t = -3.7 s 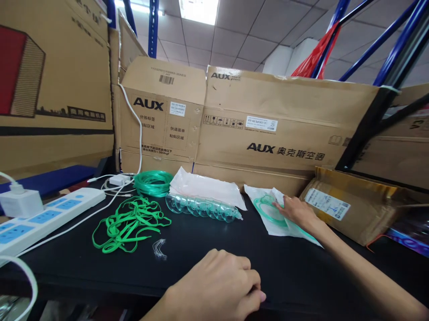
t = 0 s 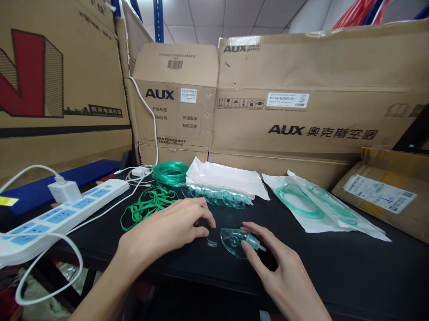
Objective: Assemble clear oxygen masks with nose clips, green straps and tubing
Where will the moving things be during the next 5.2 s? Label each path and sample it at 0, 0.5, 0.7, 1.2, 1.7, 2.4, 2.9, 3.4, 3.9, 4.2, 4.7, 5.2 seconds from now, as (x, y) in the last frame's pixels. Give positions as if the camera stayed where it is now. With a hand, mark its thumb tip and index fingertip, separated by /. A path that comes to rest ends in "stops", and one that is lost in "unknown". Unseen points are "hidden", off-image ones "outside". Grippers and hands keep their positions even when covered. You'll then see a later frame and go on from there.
clear green-tinted oxygen mask: (238, 243) (237, 239) (234, 234) (230, 239) (233, 240) (238, 235) (253, 231) (248, 239) (250, 243) (252, 244) (250, 246) (249, 247)
curved metal nose clip: (212, 243) (215, 235) (218, 227) (219, 237) (222, 231) (227, 223) (237, 223) (237, 233) (239, 240) (238, 243) (240, 244) (242, 247)
left hand: (206, 232)/(211, 233) (212, 231)/(210, 238) (215, 220)/(214, 229) (218, 232)/(217, 240) (221, 236)/(221, 240) (232, 228)/(223, 219) (240, 225)/(240, 235) (233, 234)/(235, 242) (235, 239)/(236, 246) (233, 241)/(237, 246) (230, 240)/(236, 250) (231, 242)/(234, 255)
right hand: (246, 241)/(241, 225) (240, 240)/(238, 226) (238, 235)/(234, 219) (232, 236)/(228, 223) (232, 237)/(229, 222) (239, 234)/(236, 221) (249, 236)/(246, 223) (247, 241)/(241, 227) (244, 247)/(242, 239) (244, 244)/(245, 243) (242, 243)/(242, 248) (242, 248)/(244, 255)

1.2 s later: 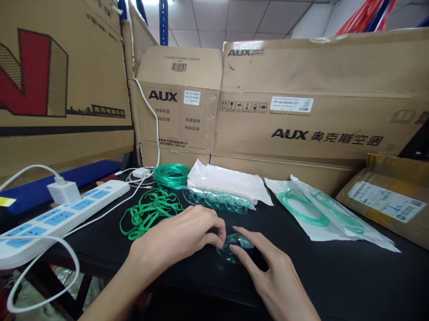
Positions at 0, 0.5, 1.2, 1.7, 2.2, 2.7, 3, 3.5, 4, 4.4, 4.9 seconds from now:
clear green-tinted oxygen mask: (234, 247) (237, 247) (242, 243) (252, 239) (249, 248) (252, 253) (254, 254) (252, 257) stops
curved metal nose clip: (222, 244) (225, 238) (231, 229) (241, 230) (241, 240) (243, 248) (242, 251) (244, 252) (246, 256) stops
left hand: (221, 239)/(219, 247) (224, 243)/(224, 248) (236, 235)/(226, 225) (244, 232)/(244, 242) (237, 242)/(238, 249) (239, 248)/(240, 254) (237, 248)/(240, 254) (233, 247)/(240, 259) (234, 250)/(237, 264) stops
right hand: (235, 244)/(231, 229) (235, 244)/(232, 228) (243, 241)/(239, 227) (254, 245)/(250, 230) (252, 250)/(245, 234) (249, 256)/(246, 248) (249, 254)/(250, 252) (246, 251)/(246, 256) (247, 257)/(249, 264) (248, 262)/(250, 269) (250, 253)/(246, 267)

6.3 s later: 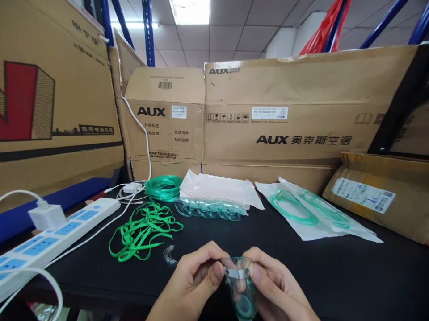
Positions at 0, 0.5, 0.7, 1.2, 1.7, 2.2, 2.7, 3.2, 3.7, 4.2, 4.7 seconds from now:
clear green-tinted oxygen mask: (240, 284) (239, 293) (241, 297) (256, 294) (233, 260) (252, 250) (250, 246) (246, 251) (246, 253) stops
curved metal nose clip: (237, 273) (238, 283) (240, 290) (246, 286) (220, 250) (231, 244) (242, 239) (239, 244) (238, 245) (238, 247) (238, 248)
left hand: (227, 263)/(231, 280) (235, 272)/(232, 295) (239, 275)/(234, 301) (239, 288)/(251, 299) (223, 243)/(232, 256) (242, 233)/(245, 257) (173, 211)/(173, 213) (155, 211)/(151, 215) (152, 204)/(147, 212) (165, 219)/(166, 215) (150, 148)/(150, 150)

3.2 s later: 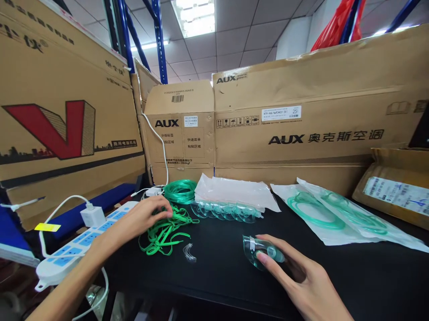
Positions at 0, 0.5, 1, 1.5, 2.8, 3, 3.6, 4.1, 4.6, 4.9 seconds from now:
clear green-tinted oxygen mask: (259, 251) (259, 253) (258, 254) (259, 255) (286, 239) (288, 239) (264, 252) (270, 246) (283, 235) (271, 239)
curved metal nose clip: (252, 244) (251, 245) (251, 247) (251, 249) (281, 229) (284, 229) (254, 239) (258, 233) (281, 226) (272, 233)
green elastic strap: hidden hidden hidden (166, 183) (251, 247) (252, 247) (248, 259) (250, 258) (258, 256) (254, 257)
left hand: (174, 212)/(171, 216) (171, 206)/(167, 214) (183, 220)/(184, 216) (168, 158)/(168, 159) (242, 238)/(242, 242) (249, 240)/(251, 246) (243, 248)/(246, 258) (247, 229)/(254, 231) (252, 239)/(262, 233) (253, 241)/(260, 241)
right hand: (260, 252)/(254, 242) (259, 253)/(254, 241) (259, 253)/(253, 241) (258, 253)/(253, 242) (283, 239)/(279, 233) (286, 239)/(283, 233) (261, 245)/(264, 258) (266, 240)/(273, 256) (279, 232)/(277, 228) (270, 241)/(266, 229)

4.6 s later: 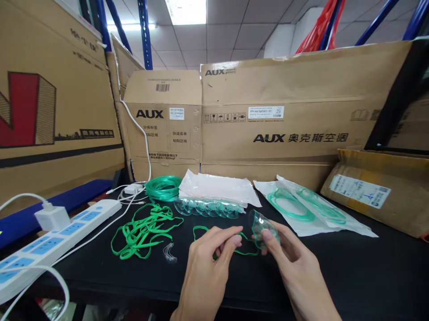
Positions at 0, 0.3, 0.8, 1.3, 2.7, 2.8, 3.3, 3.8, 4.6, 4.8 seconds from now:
clear green-tinted oxygen mask: (263, 229) (252, 234) (253, 233) (253, 233) (242, 238) (241, 238) (241, 242) (246, 251) (240, 246) (243, 244)
curved metal nose clip: (261, 220) (253, 228) hidden hidden hidden hidden hidden hidden hidden hidden
green elastic strap: (239, 251) (236, 253) (221, 248) (222, 249) (222, 249) (222, 249) (224, 249) (232, 257) (229, 258) (228, 255)
left hand: (234, 235)/(244, 229) (235, 237)/(242, 237) (235, 240)/(240, 245) (237, 242)/(241, 249) (240, 243)/(243, 248) (239, 243)/(243, 248) (241, 247)/(244, 257) (250, 257)/(249, 243) (237, 252)/(240, 250) (239, 248)/(241, 245)
right hand: (260, 227)/(257, 222) (251, 236)/(247, 224) (254, 238)/(247, 222) (254, 239)/(250, 222) (250, 241)/(247, 239) (249, 242)/(245, 241) (248, 243)/(248, 249) (249, 246)/(245, 253) (247, 249)/(247, 243) (248, 245)/(246, 230)

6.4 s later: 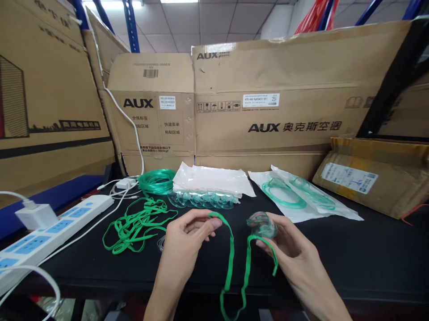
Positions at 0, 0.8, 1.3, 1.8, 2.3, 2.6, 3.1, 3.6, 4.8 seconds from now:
clear green-tinted oxygen mask: (262, 226) (253, 232) (254, 243) (249, 247) (249, 252) (250, 248) (249, 245) (247, 245) (238, 243)
green elastic strap: (233, 289) (236, 282) (233, 282) (227, 283) (226, 283) (226, 281) (233, 285) (230, 285) (237, 247)
left hand: (219, 218)/(217, 218) (229, 228)/(235, 225) (232, 232)/(235, 226) (234, 234)/(237, 225) (239, 242)/(246, 230) (230, 236)/(242, 226) (236, 241)/(240, 221) (233, 237)/(241, 223) (228, 246)/(236, 246)
right hand: (254, 235)/(255, 220) (243, 248)/(247, 225) (240, 247)/(252, 235) (245, 247)/(249, 236) (245, 236)/(239, 233) (246, 238)/(246, 242) (247, 238)/(246, 241) (245, 240)/(244, 241) (240, 241)/(243, 231)

